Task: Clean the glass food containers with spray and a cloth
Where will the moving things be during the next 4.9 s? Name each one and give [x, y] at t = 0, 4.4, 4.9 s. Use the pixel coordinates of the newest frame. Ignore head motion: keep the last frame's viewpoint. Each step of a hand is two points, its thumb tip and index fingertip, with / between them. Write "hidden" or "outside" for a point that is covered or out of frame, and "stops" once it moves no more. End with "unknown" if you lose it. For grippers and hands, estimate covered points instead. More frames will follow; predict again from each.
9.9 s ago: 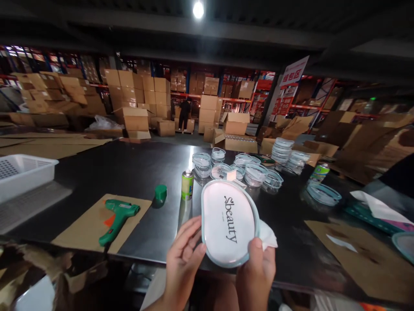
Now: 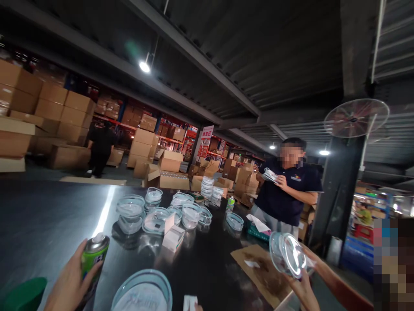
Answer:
white wiping cloth: [190, 303] outside outside
green spray can: [92, 266] [84, 271] [84, 271]
left hand: [100, 259]/[87, 241] outside outside
right hand: [294, 245]/[284, 247] outside unknown

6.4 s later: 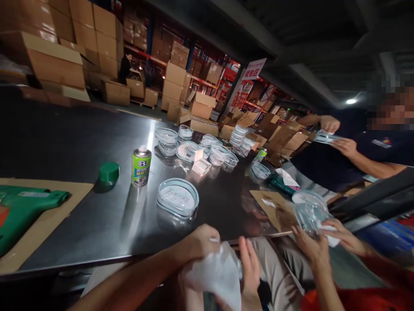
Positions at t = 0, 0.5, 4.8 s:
white wiping cloth: [215, 276] [219, 272] [179, 212]
green spray can: [140, 167] [140, 167] [118, 212]
left hand: [228, 243]/[222, 247] [212, 238]/[219, 259] [135, 194]/[143, 162]
right hand: [231, 281]/[237, 247] [311, 224]/[301, 214] [184, 195]/[176, 197]

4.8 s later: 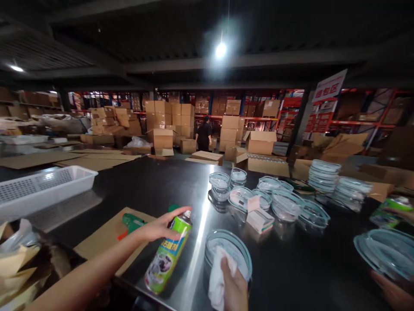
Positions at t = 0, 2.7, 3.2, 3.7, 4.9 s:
glass food container with teal-rimmed lid and beauty label: [230, 254] [230, 254] [230, 254] [235, 255] [235, 272]
white wiping cloth: [220, 276] hidden [268, 303] [280, 303] [209, 272]
green spray can: [168, 252] hidden [190, 201] stops

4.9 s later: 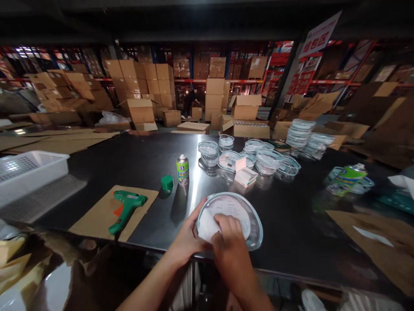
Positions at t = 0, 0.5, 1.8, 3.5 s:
glass food container with teal-rimmed lid and beauty label: [230, 220] [224, 220] [213, 208] [212, 210]
white wiping cloth: [208, 225] [223, 221] [212, 235] hidden
left hand: [216, 248]/[206, 200] [214, 246]/[205, 201] [186, 210]/[194, 203] [185, 212]/[191, 201]
right hand: [226, 230]/[215, 233] [230, 223]/[220, 225] [226, 244]/[216, 248] unknown

